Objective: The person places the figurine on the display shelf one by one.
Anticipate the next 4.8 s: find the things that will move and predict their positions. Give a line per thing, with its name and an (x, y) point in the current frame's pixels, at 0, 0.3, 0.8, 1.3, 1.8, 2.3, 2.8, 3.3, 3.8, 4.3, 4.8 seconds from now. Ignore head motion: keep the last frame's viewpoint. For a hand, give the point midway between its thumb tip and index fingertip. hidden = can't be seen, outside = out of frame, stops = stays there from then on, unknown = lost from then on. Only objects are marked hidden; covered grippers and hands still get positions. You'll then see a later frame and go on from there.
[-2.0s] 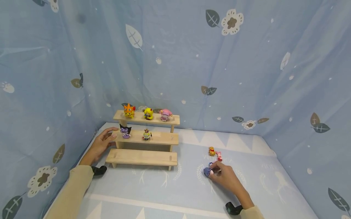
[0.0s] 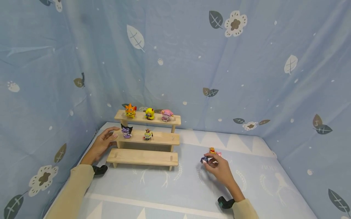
blue-purple Eeyore figurine: (204, 160) (201, 157) (196, 153) (192, 148) (185, 143) (178, 139) (171, 137) (165, 137) stops
right hand: (203, 160) (201, 157) (194, 153) (190, 148) (184, 143) (176, 138) (169, 136) (163, 135) (162, 135) (161, 136) (166, 136)

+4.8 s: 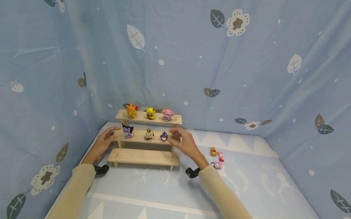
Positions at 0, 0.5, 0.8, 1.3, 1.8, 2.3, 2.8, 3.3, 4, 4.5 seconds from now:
white and purple figurine with pink bow: (217, 165) (217, 165) (217, 165) (217, 165) (217, 165) (217, 165) (215, 166) (215, 166) (218, 160) (215, 158)
right hand: (167, 136) (188, 140) (201, 147) (217, 159) (220, 164) (219, 166) (218, 167) (216, 165) (217, 158) (215, 156)

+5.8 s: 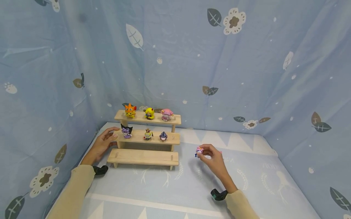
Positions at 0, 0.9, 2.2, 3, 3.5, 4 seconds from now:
white and purple figurine with pink bow: (199, 151) (182, 153) (153, 155) (134, 155) (126, 154) (124, 154)
right hand: (197, 151) (179, 153) (151, 154) (131, 155) (123, 155) (121, 154)

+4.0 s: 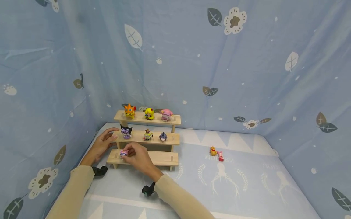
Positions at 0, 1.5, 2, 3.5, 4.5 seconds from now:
right hand: (121, 154) (163, 147) (179, 146) (211, 147) (207, 150)

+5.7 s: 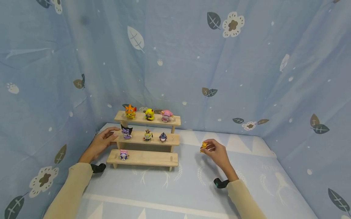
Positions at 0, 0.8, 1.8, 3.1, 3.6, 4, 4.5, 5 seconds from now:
Winnie the Pooh figurine: (204, 147) (196, 149) (185, 150) (168, 154) (159, 155) (153, 156) (147, 156) (145, 155)
right hand: (201, 146) (193, 148) (182, 150) (164, 154) (156, 155) (149, 155) (144, 156) (141, 156)

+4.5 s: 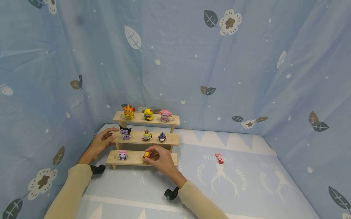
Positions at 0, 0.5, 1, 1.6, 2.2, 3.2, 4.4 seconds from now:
right hand: (143, 156) (140, 156) (140, 157) (158, 156) (193, 152) (217, 155) (216, 158)

